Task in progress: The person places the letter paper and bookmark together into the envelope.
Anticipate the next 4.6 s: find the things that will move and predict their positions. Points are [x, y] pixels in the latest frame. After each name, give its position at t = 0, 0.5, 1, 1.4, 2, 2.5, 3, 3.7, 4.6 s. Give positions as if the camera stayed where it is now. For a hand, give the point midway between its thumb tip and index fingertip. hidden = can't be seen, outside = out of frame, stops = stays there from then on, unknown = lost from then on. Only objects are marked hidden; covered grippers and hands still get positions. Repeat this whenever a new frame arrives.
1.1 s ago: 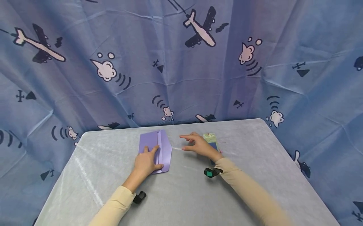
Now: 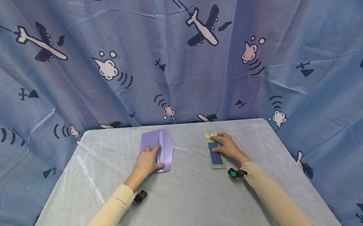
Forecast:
green letter paper with blue bookmark: [214, 151] [214, 150] [215, 150] [215, 150] [214, 148] [209, 146] [202, 146] [192, 147] [179, 147]
right hand: [217, 143] [217, 143] [216, 141] [216, 142] [216, 140] [213, 138] [207, 138] [197, 139] [185, 138]

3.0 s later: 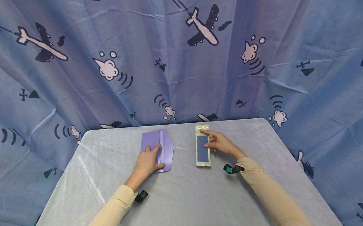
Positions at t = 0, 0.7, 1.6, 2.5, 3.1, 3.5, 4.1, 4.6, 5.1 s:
green letter paper with blue bookmark: [202, 146] [192, 147] [179, 147] [173, 146] [169, 148] [166, 149] stops
right hand: [207, 138] [197, 139] [185, 138] [178, 137] [174, 140] [172, 141] [170, 141] stops

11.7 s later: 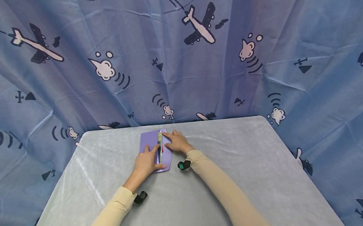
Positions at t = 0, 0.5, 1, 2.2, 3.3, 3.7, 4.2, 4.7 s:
left hand: [169, 155] [169, 155] [169, 155] [169, 155] [169, 155] [169, 155] [169, 153] [161, 151]

